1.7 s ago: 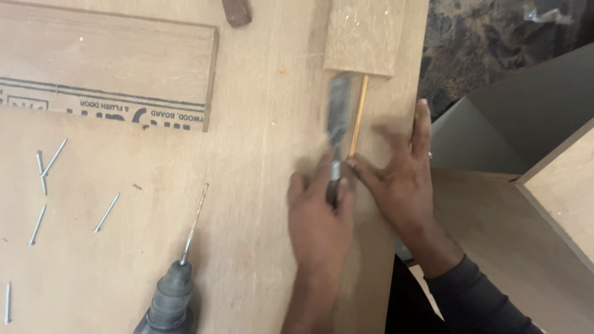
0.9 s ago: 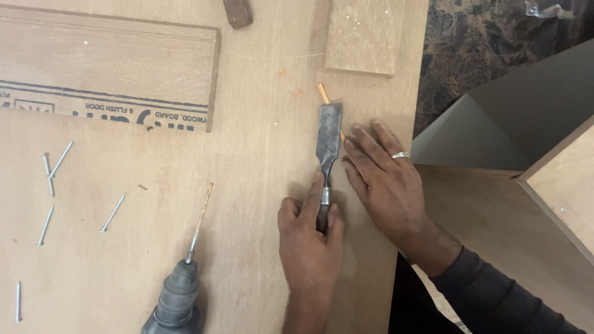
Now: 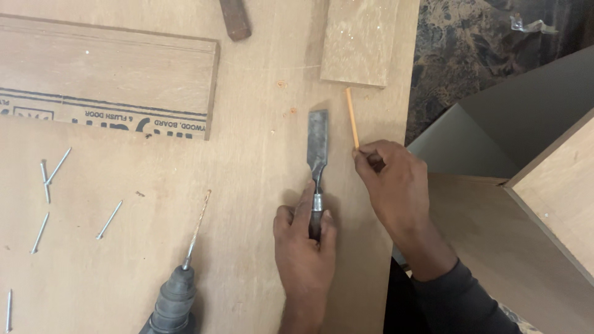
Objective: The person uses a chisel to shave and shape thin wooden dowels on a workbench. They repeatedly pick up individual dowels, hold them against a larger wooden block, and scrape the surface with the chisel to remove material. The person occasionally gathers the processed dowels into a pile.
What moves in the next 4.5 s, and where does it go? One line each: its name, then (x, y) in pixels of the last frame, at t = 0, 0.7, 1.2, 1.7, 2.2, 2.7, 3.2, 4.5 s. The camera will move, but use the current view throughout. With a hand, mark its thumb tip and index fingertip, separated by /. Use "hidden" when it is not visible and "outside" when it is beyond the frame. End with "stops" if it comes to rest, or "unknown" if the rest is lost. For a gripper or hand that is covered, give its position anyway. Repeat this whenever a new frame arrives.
steel chisel with dark handle: (317, 173) (330, 187) (334, 190) (344, 190) (343, 194) (347, 204) (344, 196) (344, 164)
thin orange wooden dowel: (354, 125) (350, 126) (350, 124) (346, 116) (345, 119) (346, 122) (347, 120) (342, 101)
left hand: (327, 216)/(308, 185) (338, 231)/(322, 197) (342, 233)/(327, 201) (352, 235)/(342, 199) (353, 234)/(342, 197) (361, 247)/(346, 209) (354, 238)/(341, 200) (362, 195)/(344, 162)
right hand: (354, 151)/(359, 149) (355, 151)/(358, 156) (349, 166)/(351, 158) (355, 169)/(359, 165) (357, 170)/(362, 172) (360, 170)/(361, 170) stops

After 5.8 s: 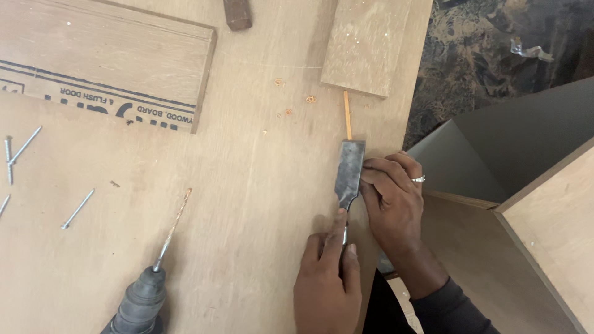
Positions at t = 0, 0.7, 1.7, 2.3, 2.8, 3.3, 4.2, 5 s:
steel chisel with dark handle: (345, 203) (350, 157) (339, 151) (293, 175) (338, 191) (355, 193) (361, 155) (344, 193)
thin orange wooden dowel: (349, 130) (344, 94) hidden (332, 144) (365, 136) (358, 122) hidden (357, 128)
left hand: (349, 250)/(340, 208) (367, 199)/(350, 164) (349, 185)/(332, 152) (312, 207)/(294, 178) (350, 229)/(333, 195) (362, 241)/(351, 198) (376, 195)/(359, 160) (354, 235)/(338, 197)
right hand: (360, 179)/(360, 173) (360, 183)/(360, 171) (358, 177)/(357, 167) (371, 127)/(356, 119) (367, 155)/(371, 150) (368, 178)/(368, 167) (363, 185)/(366, 180) (363, 179)/(360, 167)

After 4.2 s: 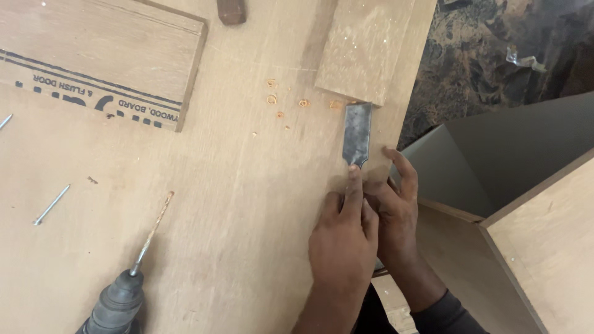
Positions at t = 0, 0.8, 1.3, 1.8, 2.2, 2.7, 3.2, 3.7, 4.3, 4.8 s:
steel chisel with dark handle: (355, 165) (336, 202) (351, 204) (358, 189) (355, 167) (353, 187) (358, 168) (358, 175) (351, 207) (358, 218)
thin orange wooden dowel: hidden (353, 138) (356, 134) (355, 119) (355, 118) (354, 117) hidden hidden (357, 129) (359, 141)
left hand: (367, 206)/(352, 170) (343, 244)/(330, 206) (356, 252)/(348, 210) (373, 226)/(357, 189) (369, 209)/(354, 175) (360, 227)/(348, 191) (375, 204)/(357, 169) (373, 209)/(352, 174) (362, 239)/(337, 193) (366, 260)/(345, 220)
right hand: (354, 194)/(358, 189) (355, 189)/(353, 177) (367, 188)/(368, 188) (365, 188)/(369, 189) (363, 191)/(365, 179) (363, 189)/(365, 188) (364, 190)/(365, 180) (361, 198)/(364, 186) (368, 191)/(367, 184) (369, 195)/(367, 187)

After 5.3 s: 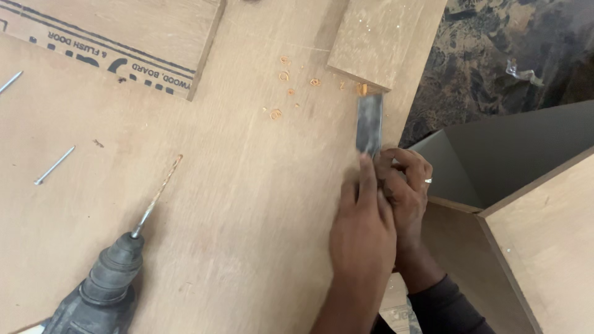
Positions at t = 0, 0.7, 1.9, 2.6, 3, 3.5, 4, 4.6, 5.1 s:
steel chisel with dark handle: (368, 156) (362, 145) (360, 190) (365, 198) (368, 176) (367, 176) (367, 142) (277, 127) (269, 79)
thin orange wooden dowel: (364, 90) hidden (366, 120) (363, 120) (365, 106) (363, 107) (359, 84) (352, 123) outside
left hand: (383, 196)/(359, 159) (371, 184)/(356, 145) (363, 232)/(351, 190) (376, 244)/(358, 204) (383, 216)/(360, 181) (383, 204)/(361, 166) (379, 177)/(358, 145) (290, 167)/(266, 130) (271, 107)/(258, 75)
right hand: (369, 180)/(373, 170) (366, 176)/(368, 163) (375, 175)/(376, 168) (382, 175)/(377, 171) (375, 178)/(377, 175) (374, 176)/(376, 171) (373, 176)/(375, 166) (351, 140)/(362, 129) outside

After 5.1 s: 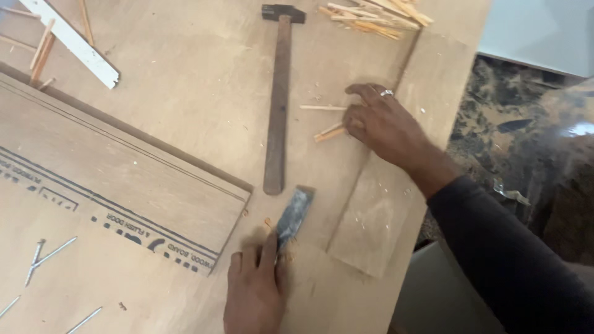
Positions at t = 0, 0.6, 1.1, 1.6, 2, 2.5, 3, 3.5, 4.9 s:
steel chisel with dark handle: (282, 239) (295, 255) (303, 249) (299, 253) (298, 261) (291, 270) (274, 240) (247, 279) (273, 276)
thin orange wooden dowel: (332, 133) (325, 145) stops
bunch of thin wooden dowels: (376, 16) (376, 16) (354, 22) (349, 22) (350, 15) outside (325, 257) (285, 273) (285, 273)
left hand: (282, 265)/(273, 235) (297, 245)/(291, 225) (295, 253)/(288, 233) (292, 257)/(286, 236) (291, 259)/(284, 238) (288, 267)/(280, 244) (275, 267)/(262, 244) (245, 306)/(232, 284) (287, 312)/(273, 284)
right hand: (349, 135)/(349, 128) (337, 133)/(334, 117) (348, 51)/(362, 12) (347, 47)/(357, 20) (353, 35)/(360, 22) (366, 3)/outside (329, 280)/(325, 257) (326, 146)/(333, 144) (336, 278)/(335, 260)

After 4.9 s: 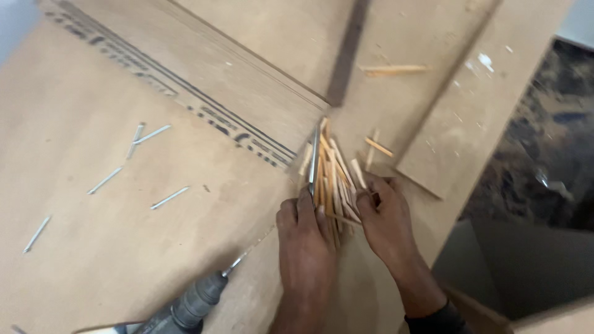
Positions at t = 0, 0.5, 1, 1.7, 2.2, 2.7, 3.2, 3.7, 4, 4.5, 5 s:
steel chisel with dark handle: (312, 184) (379, 271) (365, 273) (385, 280) (385, 275) (389, 271) (404, 235) (389, 238) (390, 266) (388, 276) (382, 278)
thin pale wooden dowel: (360, 178) (412, 210) (406, 213) (407, 202) (408, 202) (403, 205) (405, 205) (407, 206) (410, 201) (409, 205) (412, 206)
left hand: (323, 214)/(310, 191) (377, 316)/(367, 280) (366, 322)/(355, 275) outside/(373, 292) (385, 327)/(374, 284) (395, 308)/(384, 271) (409, 274)/(397, 238) (394, 282)/(379, 248) (390, 316)/(374, 273) (383, 333)/(369, 286) (374, 330)/(368, 286)
right hand: (366, 194)/(365, 179) (416, 230)/(421, 223) (404, 248)/(407, 240) (405, 247)/(409, 242) (410, 248)/(410, 251) (410, 246)/(411, 247) (405, 247)/(410, 247) (403, 247)/(403, 237) (405, 246)/(403, 242) (410, 247)/(408, 241) (411, 249)/(410, 249)

